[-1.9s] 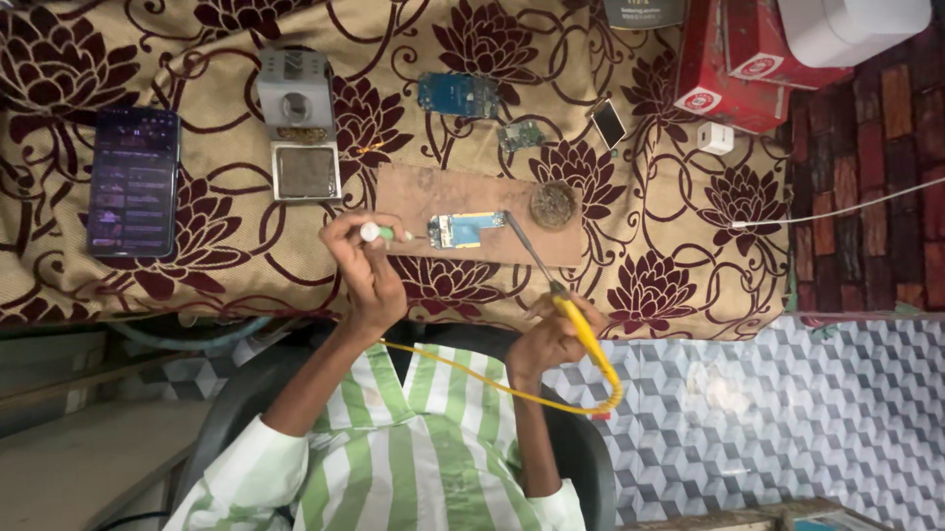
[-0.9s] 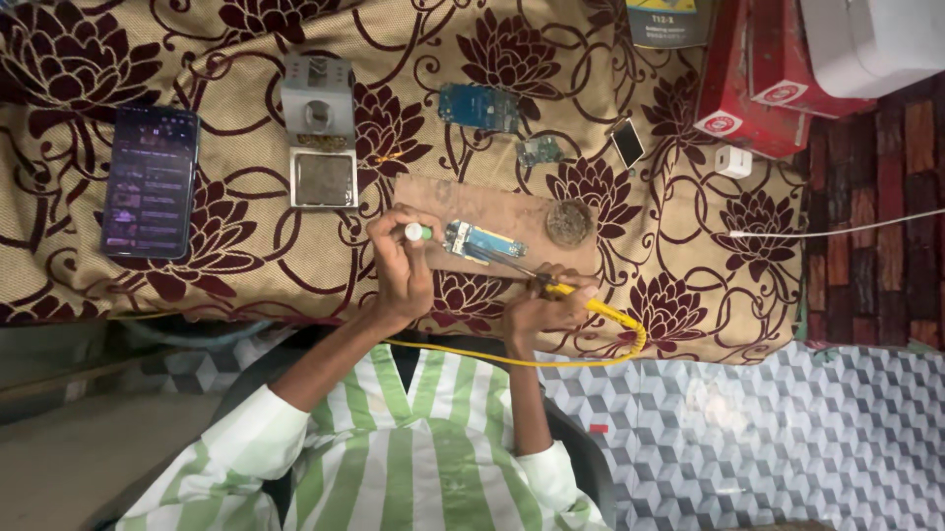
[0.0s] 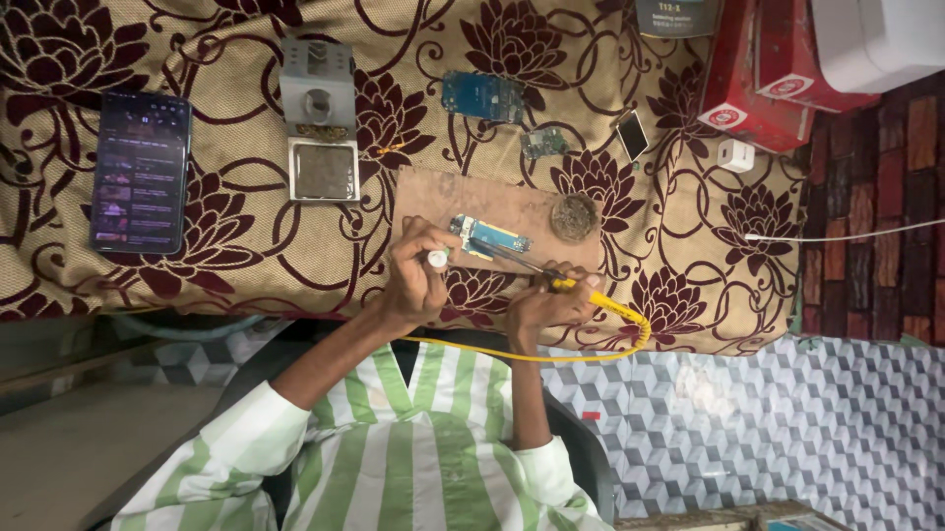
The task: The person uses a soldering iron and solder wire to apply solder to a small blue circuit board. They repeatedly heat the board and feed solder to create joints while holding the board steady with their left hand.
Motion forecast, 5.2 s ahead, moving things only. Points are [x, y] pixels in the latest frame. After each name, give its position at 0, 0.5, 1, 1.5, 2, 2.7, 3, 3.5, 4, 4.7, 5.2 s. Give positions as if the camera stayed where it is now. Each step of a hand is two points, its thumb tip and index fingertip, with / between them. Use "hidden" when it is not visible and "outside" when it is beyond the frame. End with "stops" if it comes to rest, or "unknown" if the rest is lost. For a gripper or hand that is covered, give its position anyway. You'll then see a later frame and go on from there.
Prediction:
yellow soldering iron: [570, 285] [574, 285] [575, 286] [574, 284] [575, 276] [561, 235] [564, 241] [544, 253] [541, 255] [558, 259] [557, 255]
solder wire tube with white cap: [437, 258] [443, 259] [443, 265] [446, 267] [449, 266] [446, 262] [444, 261] [426, 218] [449, 209] stops
left hand: [440, 245]/[436, 240] [451, 256]/[445, 244] [450, 260]/[442, 252] [453, 257]/[449, 265] [454, 252]/[452, 253] [447, 248]/[447, 254] [452, 251]/[448, 250] [426, 226]/[425, 200] [454, 213]/[461, 190] [453, 215]/[460, 197] [443, 218]/[452, 199]
right hand: [599, 279]/[575, 279] [608, 284]/[577, 279] [610, 283]/[581, 277] [607, 283]/[579, 278] [605, 270]/[579, 270] [564, 210]/[544, 223] [570, 217]/[550, 234] [531, 228]/[531, 250] [531, 231]/[524, 252] [544, 234]/[539, 257] [544, 230]/[537, 252]

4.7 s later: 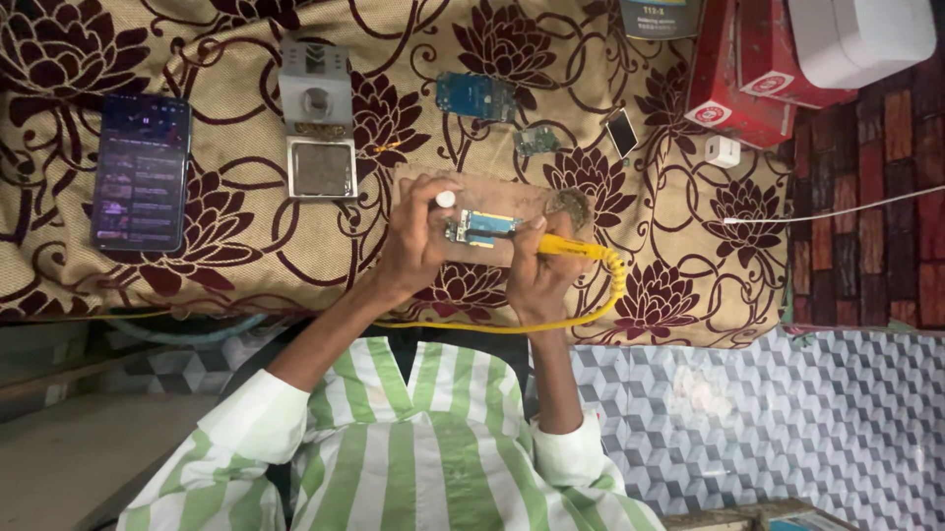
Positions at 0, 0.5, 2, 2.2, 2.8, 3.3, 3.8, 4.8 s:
yellow soldering iron: [548, 243] [547, 241] [560, 287] stops
right hand: [534, 220]/[530, 243] [533, 216]/[528, 239] [561, 293]/[563, 276] [561, 289]/[560, 275] [554, 286]/[552, 272] [559, 276]/[554, 266] [563, 278]/[559, 268] [551, 273]/[548, 264]

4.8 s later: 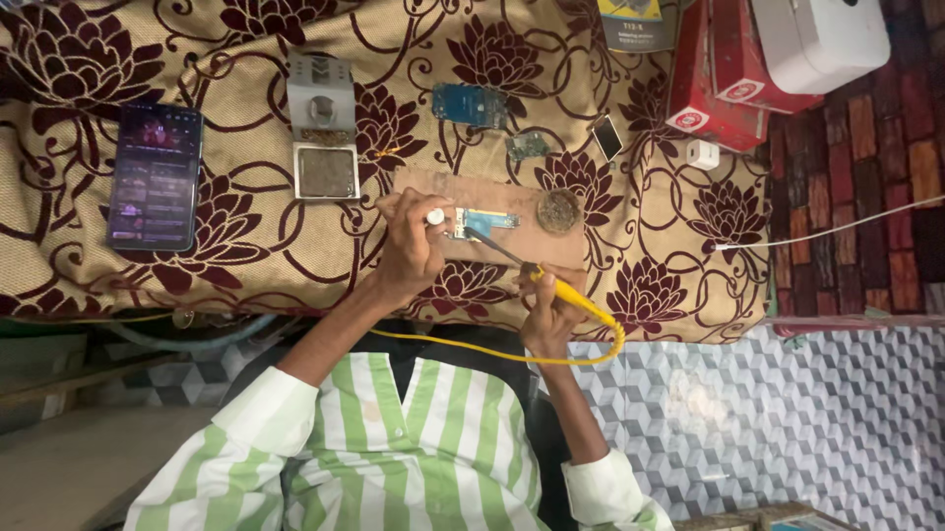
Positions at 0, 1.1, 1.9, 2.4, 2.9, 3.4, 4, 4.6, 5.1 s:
yellow soldering iron: [552, 283] [546, 223] [602, 287] [604, 300] [585, 298] [560, 282] [561, 273] [562, 269] [560, 264]
solder wire tube with white cap: [436, 217] [444, 216] [436, 185] [476, 171] [437, 174] [437, 190] [423, 213] [426, 213] [434, 219]
left hand: [436, 215]/[448, 202] [438, 224]/[454, 200] [434, 185]/[440, 170] [468, 181]/[482, 167] [434, 177]/[434, 165] [438, 190]/[445, 178] [427, 209]/[432, 197] [425, 226]/[429, 200] [432, 226]/[437, 203]
right hand: [548, 276]/[544, 268] [525, 217]/[523, 215] [619, 288]/[605, 272] [613, 298]/[604, 287] [581, 311]/[586, 287] [549, 289]/[564, 271] [575, 265]/[560, 260] [568, 263]/[554, 259] [568, 257]/[555, 256]

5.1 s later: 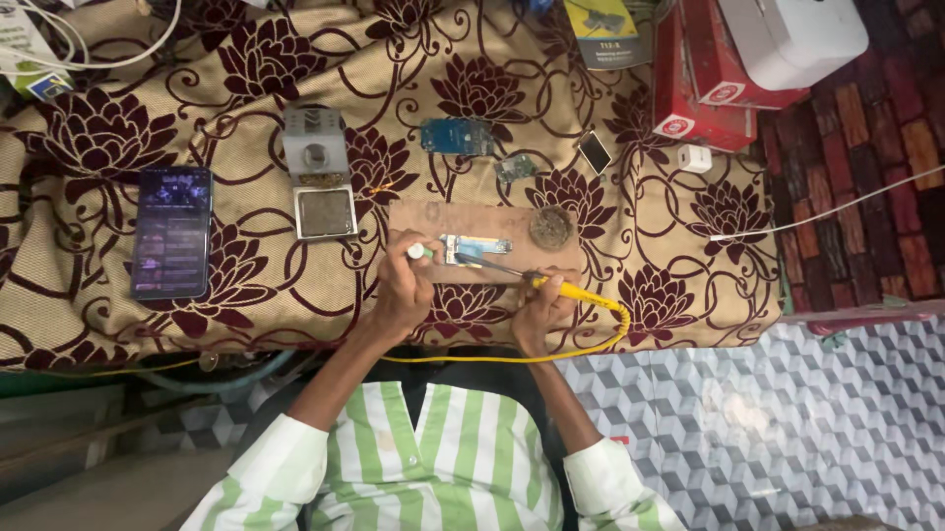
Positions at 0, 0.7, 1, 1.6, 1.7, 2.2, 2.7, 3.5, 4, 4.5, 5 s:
yellow soldering iron: [552, 285] [556, 286] [555, 288] [536, 274] [542, 264] [565, 276] [565, 277] [562, 283] [547, 272] [538, 259] [521, 256]
left hand: [420, 259]/[422, 236] [412, 250]/[411, 232] [416, 250]/[418, 234] [419, 247]/[420, 232] [419, 246]/[420, 233] [416, 254]/[422, 239] [413, 245]/[416, 229] [410, 253]/[413, 229] [414, 258]/[419, 229] [417, 258]/[419, 235] [429, 263]/[435, 251]
right hand: [559, 278]/[546, 277] [561, 280]/[547, 280] [560, 277]/[546, 279] [523, 258]/[521, 263] [530, 252]/[524, 257] [573, 256]/[561, 274] [576, 266]/[556, 268] [573, 268]/[552, 273] [537, 255]/[531, 264] [519, 246]/[518, 255] [500, 249]/[499, 253]

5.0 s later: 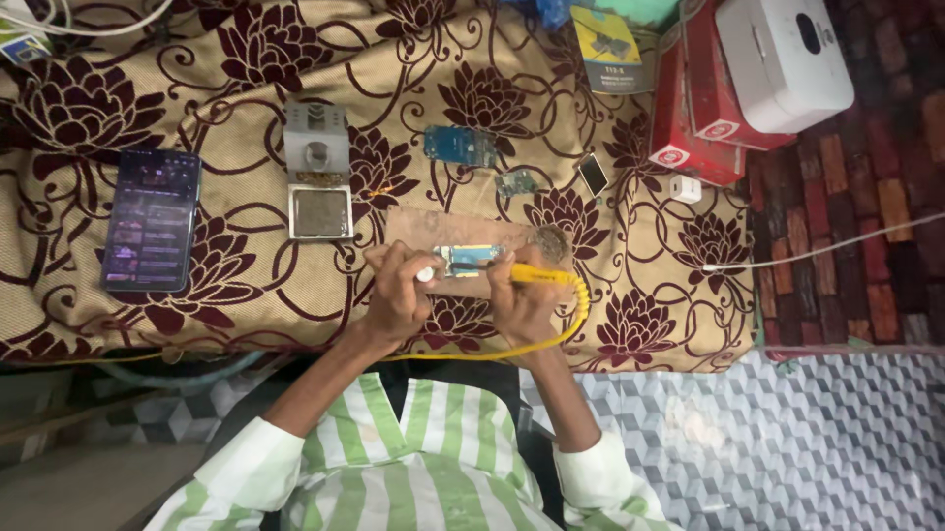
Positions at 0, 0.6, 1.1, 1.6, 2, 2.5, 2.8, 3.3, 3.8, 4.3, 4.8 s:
solder wire tube with white cap: [427, 273] [426, 267] [414, 257] [408, 253] [419, 258] [419, 258] [418, 265] [408, 261] stops
left hand: [424, 274]/[434, 263] [423, 260]/[427, 253] [413, 261]/[416, 245] [412, 259]/[410, 239] [420, 257]/[421, 239] [422, 261]/[421, 239] [415, 274]/[423, 246] [413, 263]/[416, 248] [405, 272]/[414, 240] [419, 262]/[420, 241] [418, 257]/[419, 239]
right hand: [500, 265]/[499, 269] [514, 261]/[510, 254] [512, 260]/[512, 274] [522, 251]/[520, 267] [513, 262]/[509, 273] [491, 266]/[492, 272] [510, 257]/[511, 260] [514, 257]/[512, 277] [521, 262]/[515, 275] [534, 269]/[523, 274] [536, 268]/[524, 277]

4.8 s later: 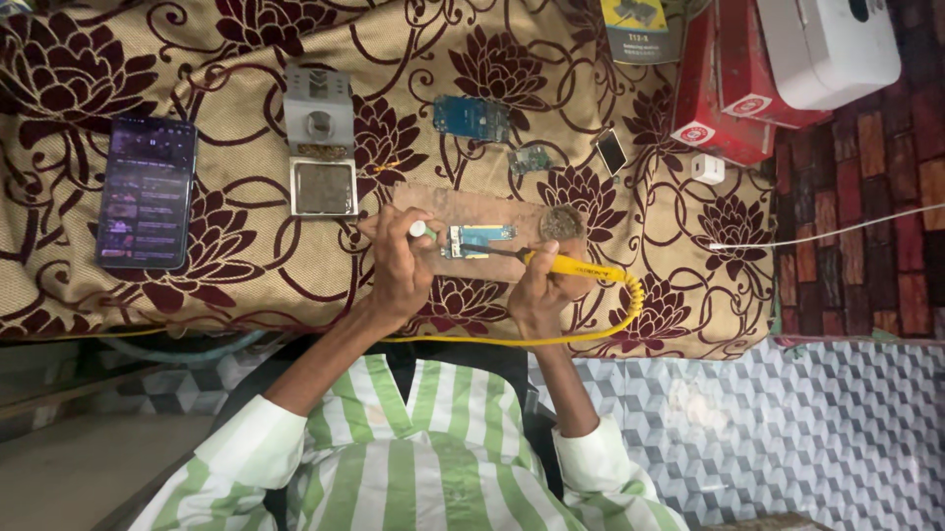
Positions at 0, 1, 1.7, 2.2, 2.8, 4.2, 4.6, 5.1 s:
yellow soldering iron: [549, 263] [560, 259] [563, 263] [555, 266] [562, 272] stops
left hand: [427, 232]/[428, 213] [418, 239]/[427, 212] [421, 243]/[432, 216] [424, 240]/[431, 219] [420, 238]/[431, 217] [417, 243]/[425, 216] [418, 250]/[429, 220] [419, 240]/[427, 219]
right hand: [552, 247]/[538, 256] [555, 252]/[540, 261] [565, 251]/[546, 252] [556, 253]/[537, 253] [563, 258]/[543, 262] stops

